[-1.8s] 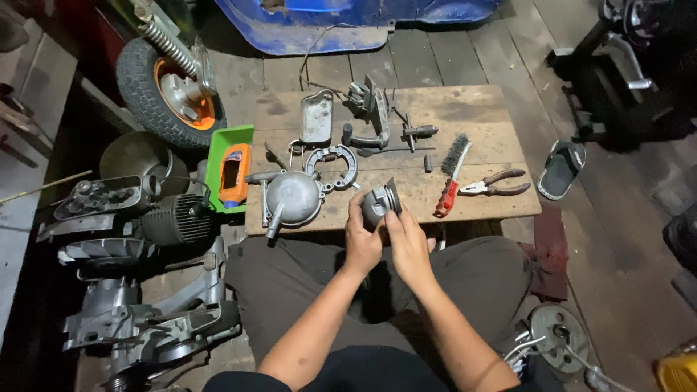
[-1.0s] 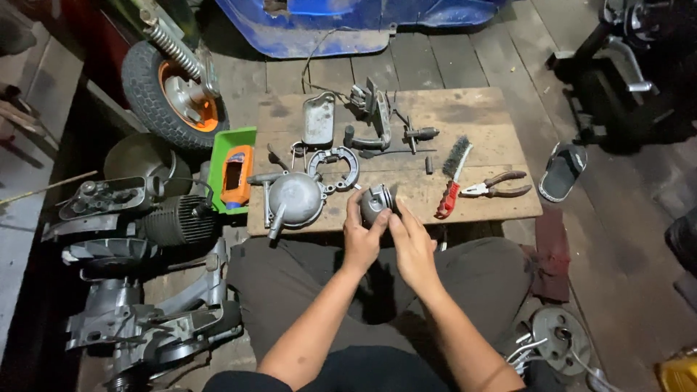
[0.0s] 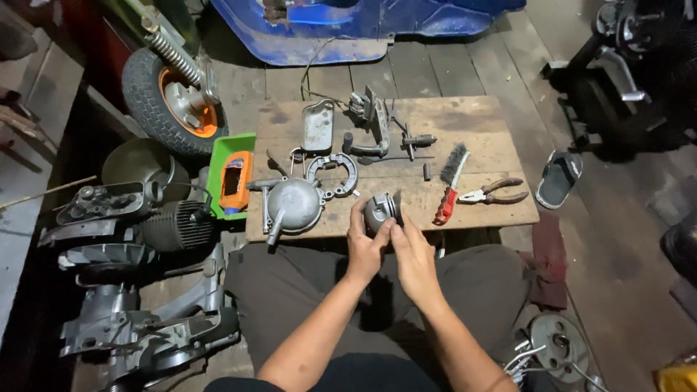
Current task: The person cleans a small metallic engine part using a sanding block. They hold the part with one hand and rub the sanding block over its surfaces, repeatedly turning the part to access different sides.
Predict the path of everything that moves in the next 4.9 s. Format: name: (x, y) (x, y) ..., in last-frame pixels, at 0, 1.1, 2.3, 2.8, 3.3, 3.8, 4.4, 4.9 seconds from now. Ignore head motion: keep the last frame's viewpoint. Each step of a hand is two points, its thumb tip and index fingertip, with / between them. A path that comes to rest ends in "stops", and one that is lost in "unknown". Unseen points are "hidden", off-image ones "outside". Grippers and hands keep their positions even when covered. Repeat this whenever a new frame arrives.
right hand: (396, 226)/(398, 211) (387, 230)/(395, 207) (388, 226)/(391, 203) (388, 226)/(390, 205) (398, 225)/(394, 211) (396, 224)/(394, 208) (394, 224)/(393, 204) (395, 222)/(409, 196)

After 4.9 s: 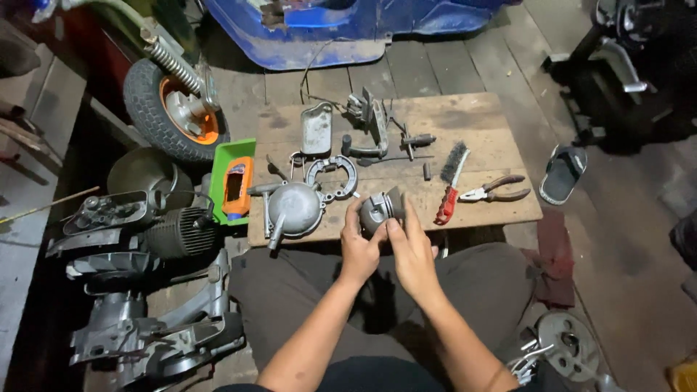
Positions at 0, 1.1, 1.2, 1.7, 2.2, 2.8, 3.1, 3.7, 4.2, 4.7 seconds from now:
right hand: (393, 223)/(407, 197) (391, 225)/(394, 205) (387, 221)/(388, 205) (400, 219)/(394, 208) (391, 222)/(394, 206) (390, 224)/(397, 205) (389, 224)/(393, 206) stops

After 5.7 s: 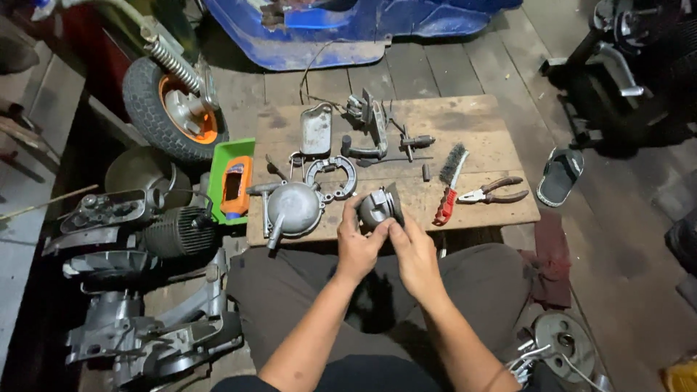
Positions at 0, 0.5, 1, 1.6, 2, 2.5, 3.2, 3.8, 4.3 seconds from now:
right hand: (396, 225)/(390, 209) (393, 224)/(391, 204) (389, 217)/(387, 203) (376, 227)/(387, 204) (379, 221)/(387, 202) (379, 222)/(387, 207) (378, 223)/(382, 202) (373, 227)/(382, 207) (370, 229)/(379, 207)

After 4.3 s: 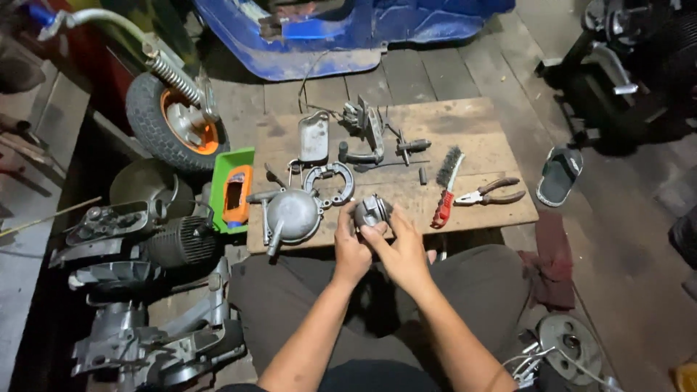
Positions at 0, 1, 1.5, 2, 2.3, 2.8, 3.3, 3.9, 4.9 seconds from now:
small gray metal piston: (370, 213) (362, 197) (368, 201) (377, 202) (379, 203) (381, 205) (380, 202) (379, 205) (386, 212)
dark gray sanding pad: (387, 208) (383, 192) (393, 198) (403, 200) (401, 199) (402, 201) (401, 197) (406, 204) (405, 202)
left hand: (383, 227)/(362, 205) (378, 218)/(353, 188) (383, 218)/(360, 186) (391, 218)/(370, 187) (394, 219)/(375, 187) (391, 219)/(377, 188) (392, 220)/(378, 189) (391, 221)/(372, 193) (393, 228)/(381, 197)
right hand: (368, 234)/(376, 212) (365, 215)/(371, 193) (375, 221)/(383, 196) (390, 221)/(391, 212) (386, 220)/(386, 208) (388, 216)/(385, 209) (386, 213)/(386, 212) (387, 228)/(387, 210) (386, 223)/(387, 214)

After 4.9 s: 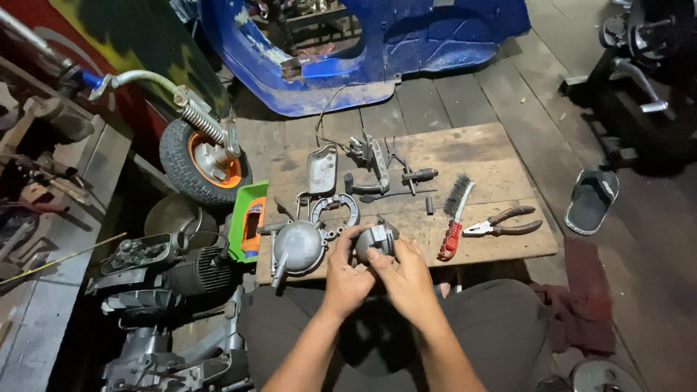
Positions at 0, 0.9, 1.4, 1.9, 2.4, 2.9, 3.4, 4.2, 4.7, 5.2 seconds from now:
small gray metal piston: (374, 242) (371, 244) (363, 251) (360, 248) (359, 247) (362, 245) stops
dark gray sanding pad: (391, 232) (389, 236) (381, 240) (377, 239) (378, 242) (383, 244) (381, 245) (386, 245) (384, 246) (381, 245)
left hand: (382, 258)/(369, 227) (385, 262)/(366, 230) (378, 268)/(361, 239) stops
right hand: (370, 252)/(376, 243) (367, 264)/(377, 248) (359, 272)/(375, 260) (354, 268)/(371, 256) (357, 270)/(368, 253) (364, 272)/(379, 266) (358, 272)/(372, 256) stops

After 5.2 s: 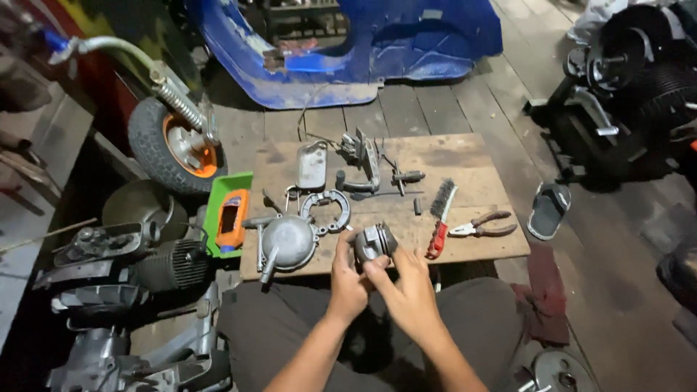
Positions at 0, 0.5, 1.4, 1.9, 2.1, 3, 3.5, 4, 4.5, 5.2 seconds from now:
left hand: (384, 257)/(365, 230) (370, 250)/(361, 232) (374, 253)/(359, 236) (374, 255)/(360, 238) (374, 254)/(359, 238) (381, 257)/(365, 238) (378, 254)/(363, 235) stops
right hand: (370, 266)/(380, 250) (359, 266)/(383, 235) (373, 269)/(378, 247) (375, 265)/(375, 248) (374, 264)/(375, 248) (379, 268)/(380, 249) (378, 269)/(382, 248) (378, 262)/(379, 249) (380, 262)/(378, 253) (380, 263)/(383, 246)

